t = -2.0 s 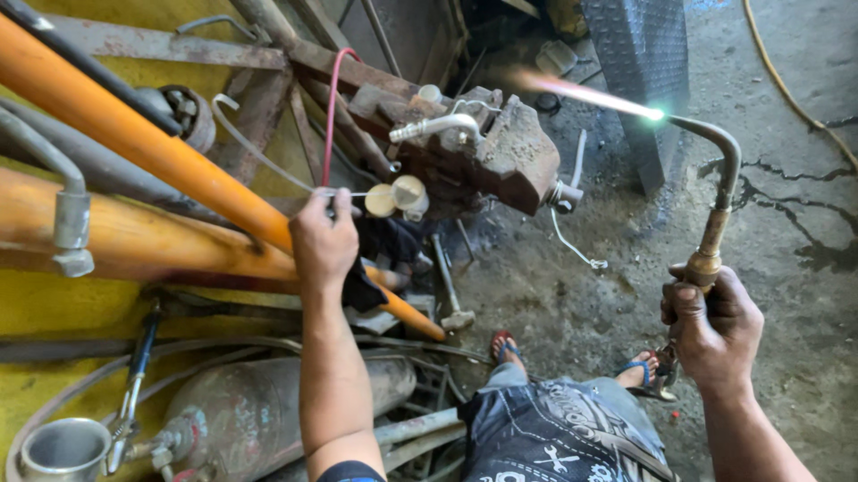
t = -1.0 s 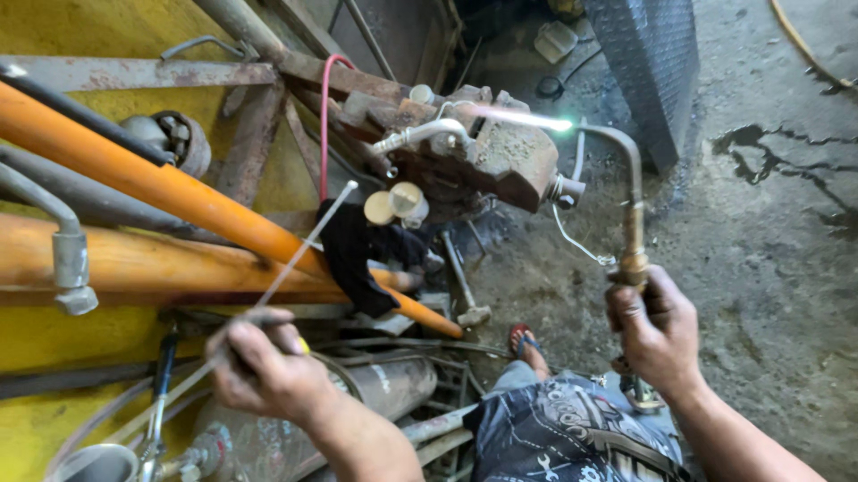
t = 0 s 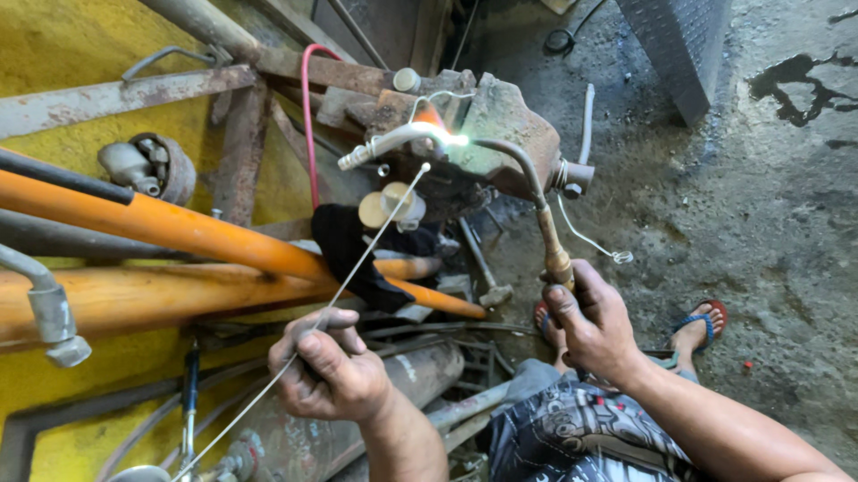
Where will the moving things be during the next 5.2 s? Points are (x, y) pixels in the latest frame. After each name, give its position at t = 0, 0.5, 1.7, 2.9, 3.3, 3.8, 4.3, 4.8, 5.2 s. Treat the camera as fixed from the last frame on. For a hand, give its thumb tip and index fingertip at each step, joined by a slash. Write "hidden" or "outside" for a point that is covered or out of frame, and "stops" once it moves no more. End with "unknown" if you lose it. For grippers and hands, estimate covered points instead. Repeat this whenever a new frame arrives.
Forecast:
thin metal filler rod: (292, 361) (295, 351) (296, 347) (307, 342) (316, 332) (315, 339) (320, 335) (309, 336) (299, 340)
left hand: (304, 338)/(316, 326) (305, 328)/(317, 320) (306, 327)/(317, 314) (317, 322)/(326, 312) (332, 307)/(343, 300) (324, 321)/(333, 309) (331, 317)/(341, 304) (313, 320)/(322, 309) (303, 329)/(311, 315)

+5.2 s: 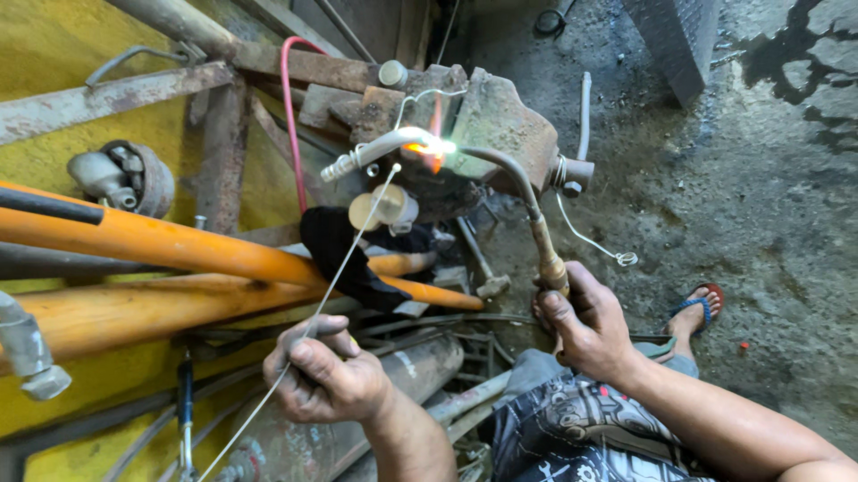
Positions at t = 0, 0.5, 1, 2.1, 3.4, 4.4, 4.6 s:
gas welding torch: (551, 264) (572, 280) (588, 278) (573, 270) (693, 157) (600, 169) (606, 174)
thin metal filler rod: (292, 357) (281, 348) (254, 324) (246, 295) (245, 404) (397, 474) (361, 454)
left hand: (296, 346)/(304, 329) (288, 330)/(309, 316) (283, 292)/(308, 283) (291, 252)/(314, 244) (252, 391)/(277, 371) (391, 433)/(405, 411) (360, 421)/(378, 401)
right hand: (546, 297)/(540, 285) (566, 314)/(562, 289) (573, 307)/(575, 280) (558, 301)/(561, 275) (699, 186)/(680, 178) (612, 191)/(596, 160) (614, 202)/(598, 165)

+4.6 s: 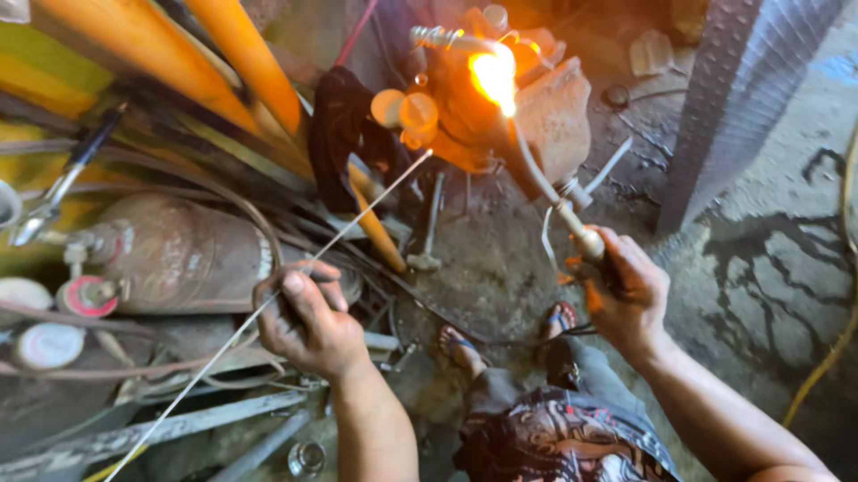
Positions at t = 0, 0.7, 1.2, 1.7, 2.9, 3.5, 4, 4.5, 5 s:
gas welding torch: (586, 238) (601, 257) (611, 258) (609, 254) (627, 252) (625, 179) (637, 113) (570, 86) (554, 91)
thin metal filler rod: (268, 303) (261, 224) (267, 214) (267, 213) (271, 230) (414, 334) (483, 335) (597, 264) (642, 225)
left hand: (287, 276)/(307, 275) (311, 192)/(326, 192) (319, 181)/(337, 185) (317, 179)/(335, 184) (317, 199)/(336, 201) (422, 313)/(415, 309) (490, 303)/(474, 299) (639, 262)/(602, 290) (679, 213)/(639, 246)
right hand: (575, 262)/(586, 227) (587, 283)/(607, 250) (591, 281)/(613, 249) (592, 274)/(613, 243) (609, 273)/(622, 247) (638, 203)/(612, 199) (660, 130)/(631, 127) (596, 90)/(571, 99) (580, 89)/(555, 106)

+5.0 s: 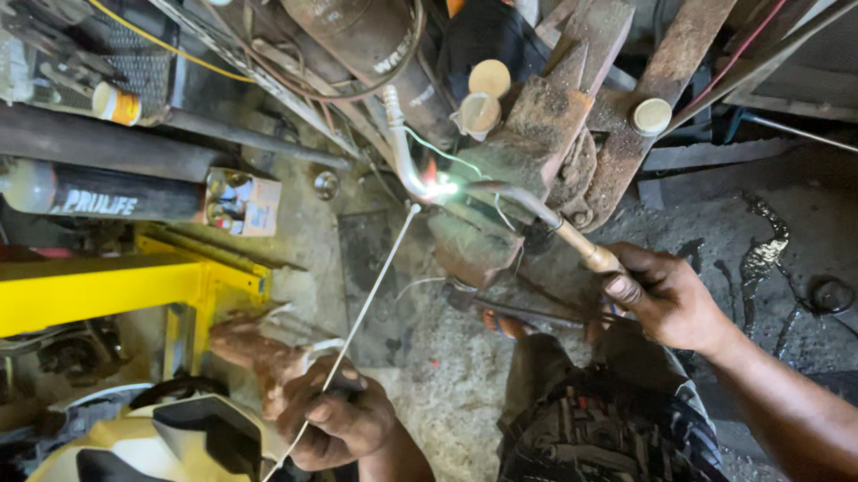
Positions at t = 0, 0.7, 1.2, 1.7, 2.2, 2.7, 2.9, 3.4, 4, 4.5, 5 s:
gas welding torch: (598, 257) (594, 254) (592, 254) (589, 253) (587, 254) (591, 257) (591, 255) (589, 259) (581, 257) (580, 253) (584, 250)
thin metal filler rod: (327, 386) (363, 369) (368, 373) (366, 371) (358, 371) (372, 364) (373, 362) (372, 364) (366, 364) (370, 366) (362, 367)
left hand: (317, 409)/(325, 388) (363, 383)/(360, 369) (362, 407)/(357, 387) (361, 412)/(352, 392) (353, 420)/(340, 399) (372, 385)/(372, 369) (373, 385)/(369, 368) (367, 411)/(351, 391) (363, 409)/(348, 393) (372, 388)/(361, 373) (356, 411)/(341, 392)
right hand: (605, 284)/(587, 266) (602, 282)/(587, 263) (599, 280)/(582, 260) (595, 279)/(574, 253) (595, 279)/(570, 256) (597, 281)/(582, 267) (597, 282)/(584, 267) (596, 283)/(576, 267) (589, 281)/(571, 254) stops

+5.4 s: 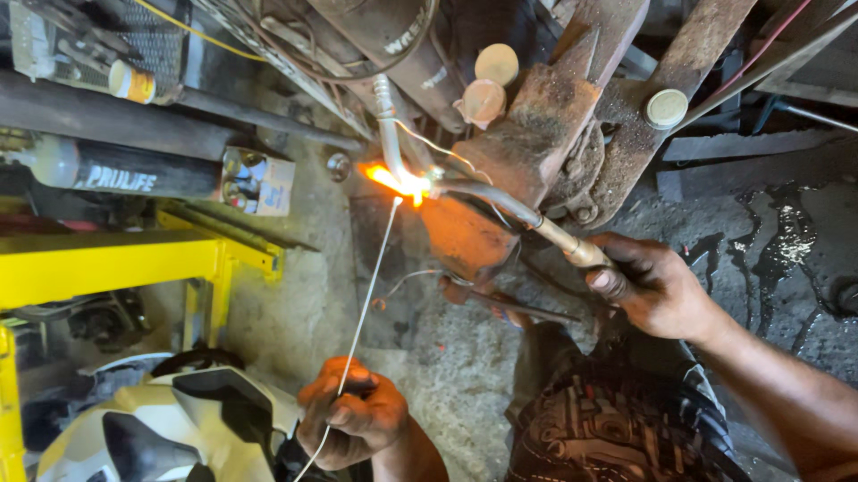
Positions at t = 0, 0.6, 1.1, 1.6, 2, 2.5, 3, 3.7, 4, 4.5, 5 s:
left hand: (338, 412)/(327, 389) (357, 405)/(345, 382) (357, 395)/(351, 375) (354, 392)/(350, 367) (356, 376)/(355, 354) (344, 405)/(335, 382) (346, 392)/(339, 369) (354, 392)/(346, 371) (359, 378)/(355, 357) stops

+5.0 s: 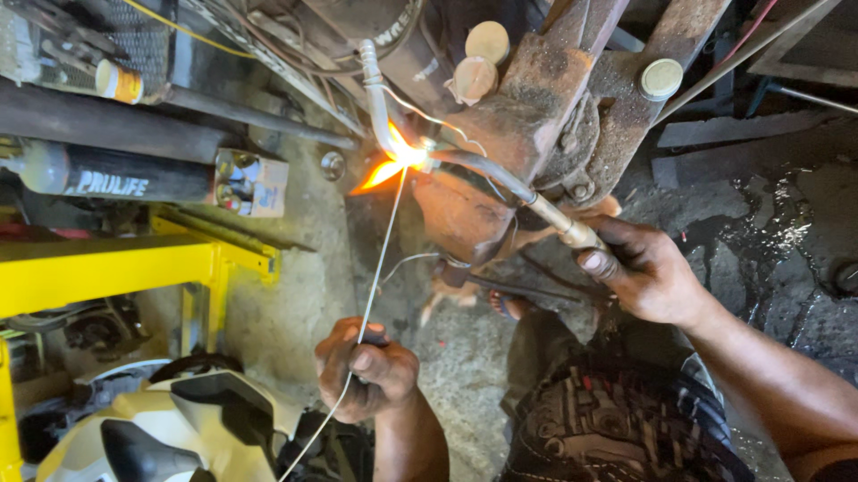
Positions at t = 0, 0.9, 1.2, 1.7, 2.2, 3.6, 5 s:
gas welding torch: (576, 234) (571, 232) (570, 234) (571, 233) (570, 231) (597, 231) (695, 476)
thin metal filler rod: (359, 340) (361, 339) (362, 340) (367, 336) (368, 337) (340, 352) outside
left hand: (361, 357)/(351, 339) (361, 359)/(351, 340) (362, 364)/(352, 345) (369, 355)/(358, 338) (371, 353)/(355, 335) (339, 396)/(326, 376) (417, 37)/(414, 44)
right hand: (581, 262)/(568, 236) (577, 259)/(564, 233) (577, 261)/(566, 234) (577, 259)/(566, 232) (575, 258)/(564, 224) (598, 262)/(588, 244) (655, 472)/(646, 450)

